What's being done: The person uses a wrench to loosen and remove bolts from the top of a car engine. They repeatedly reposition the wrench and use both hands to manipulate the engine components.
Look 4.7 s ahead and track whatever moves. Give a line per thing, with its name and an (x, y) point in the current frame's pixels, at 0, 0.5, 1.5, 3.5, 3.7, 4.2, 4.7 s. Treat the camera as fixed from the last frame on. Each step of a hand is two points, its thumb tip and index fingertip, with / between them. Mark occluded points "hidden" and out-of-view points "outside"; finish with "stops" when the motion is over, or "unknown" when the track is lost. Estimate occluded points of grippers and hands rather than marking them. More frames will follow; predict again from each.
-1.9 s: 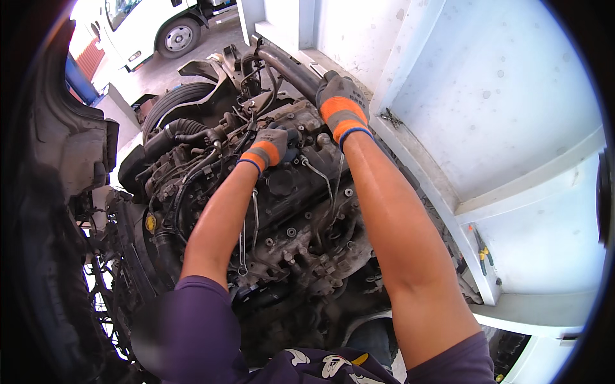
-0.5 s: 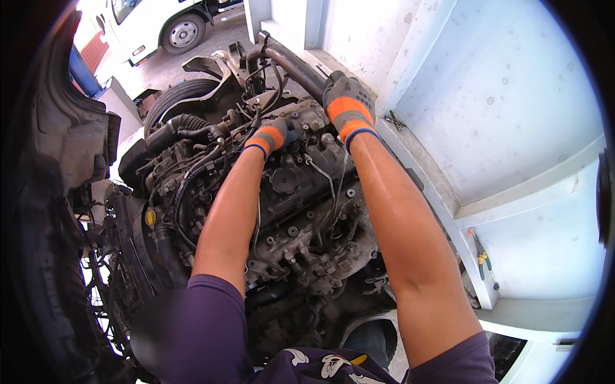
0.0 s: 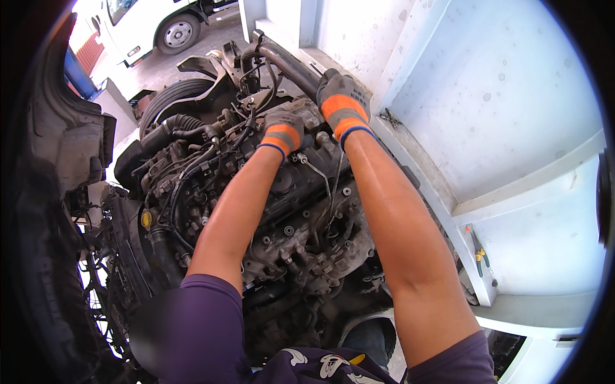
left hand: (305, 135)/(296, 127) (299, 130)/(289, 127) (273, 146)/(279, 137) (286, 149)/(290, 142) (287, 151)/(291, 145) (276, 136)/(277, 133) (291, 149)/(290, 129)

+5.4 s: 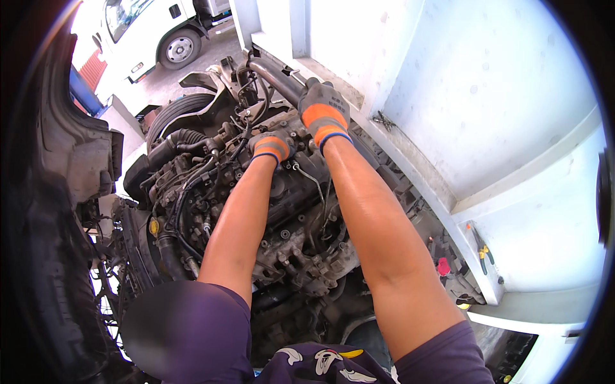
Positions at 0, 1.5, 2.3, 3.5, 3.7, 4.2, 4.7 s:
left hand: (289, 144)/(277, 141) (285, 146)/(269, 147) (276, 140)/(271, 139) (267, 159)/(273, 153) (267, 159)/(275, 153) (267, 160)/(272, 151) (262, 149)/(264, 134)

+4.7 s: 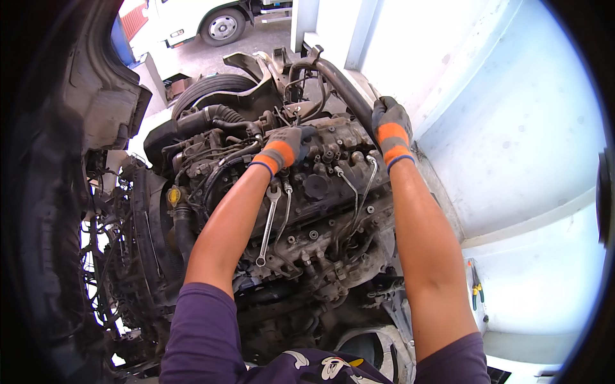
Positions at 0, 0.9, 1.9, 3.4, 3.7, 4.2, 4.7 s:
left hand: (310, 147)/(314, 133) (246, 181)/(243, 177) (252, 188)/(248, 182) (250, 188)/(244, 185) (252, 187)/(247, 185) stops
right hand: (380, 101)/(380, 102) (339, 175)/(343, 168) (335, 153)/(342, 144) (330, 151)/(341, 141) (336, 147)/(342, 145) (338, 148)/(343, 144) (333, 151)/(343, 142)

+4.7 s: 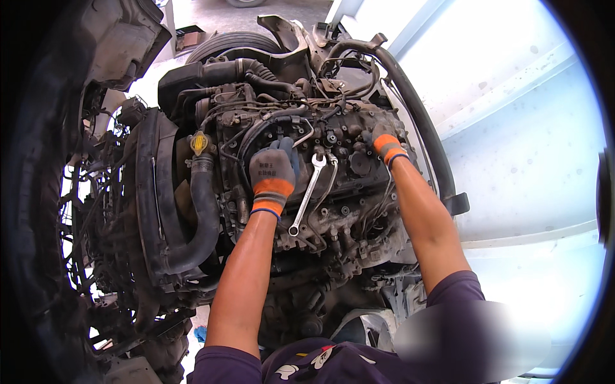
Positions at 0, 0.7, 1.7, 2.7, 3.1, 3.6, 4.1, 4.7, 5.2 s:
L-shaped silver socket wrench: (305, 136) (302, 136) (303, 137) (305, 124) (368, 303) (479, 205) (451, 210) (453, 213) (454, 215)
left hand: (292, 151)/(287, 148) (294, 149)/(289, 145) (293, 150)/(288, 149) (300, 138)/(293, 135) (359, 310)/(360, 303) (324, 207)/(319, 189) (308, 120)/(311, 117) (314, 124)/(311, 120) (317, 125)/(310, 121)
right hand: (362, 134)/(372, 128) (364, 130)/(377, 126) (364, 131)/(377, 127) (367, 296)/(368, 286) (361, 324)/(359, 311) (471, 212)/(465, 209) (443, 215)/(445, 213) (449, 216)/(444, 218) (447, 218)/(445, 219)

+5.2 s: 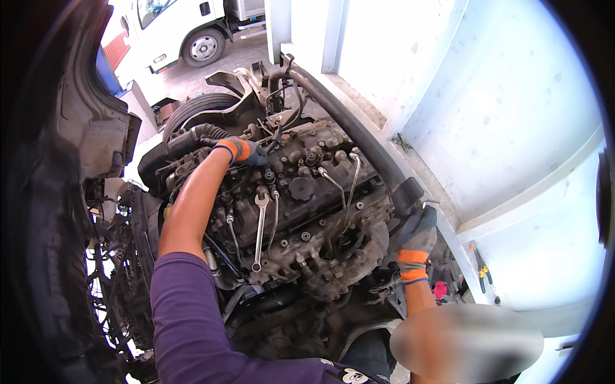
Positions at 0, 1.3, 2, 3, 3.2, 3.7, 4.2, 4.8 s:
L-shaped silver socket wrench: (428, 204) (428, 205) (427, 204) (418, 195) (425, 195) (348, 244) (316, 151) (289, 134)
left hand: (265, 164)/(263, 162) (263, 157)/(257, 154) (244, 122)/(237, 132) (197, 203)/(189, 191) (199, 244)/(187, 234) (192, 285)/(181, 278) (191, 258)/(186, 267) (191, 261)/(183, 266)
right hand: (419, 210)/(419, 211) (419, 211)/(420, 211) (419, 210)/(420, 211) (410, 204)/(414, 200) (420, 201)/(419, 199) (337, 259)/(334, 253) (318, 158)/(322, 152) (294, 143)/(294, 136)

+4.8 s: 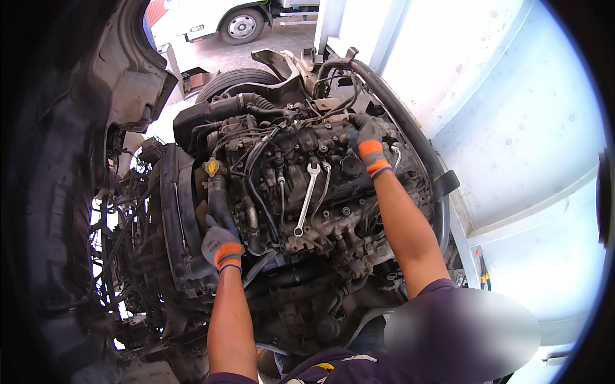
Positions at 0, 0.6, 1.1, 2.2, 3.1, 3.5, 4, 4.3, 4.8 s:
L-shaped silver socket wrench: (344, 117) (348, 118) (342, 119) (331, 113) (350, 115) hidden hidden hidden hidden
left hand: (223, 218)/(212, 223) (226, 217)/(214, 223) (221, 219)/(210, 226) (222, 220)/(222, 231) (228, 216)/(217, 223) (220, 223)/(217, 231) (221, 220)/(216, 229) (223, 222)/(214, 228) (224, 222)/(208, 220)
right hand: (347, 126)/(347, 121) (347, 130)/(348, 125) (337, 131)/(338, 124) (332, 109)/(324, 123) (349, 108)/(346, 107) (343, 107)/(338, 107) (344, 107)/(332, 112) (347, 106)/(336, 117) (341, 106)/(335, 118)

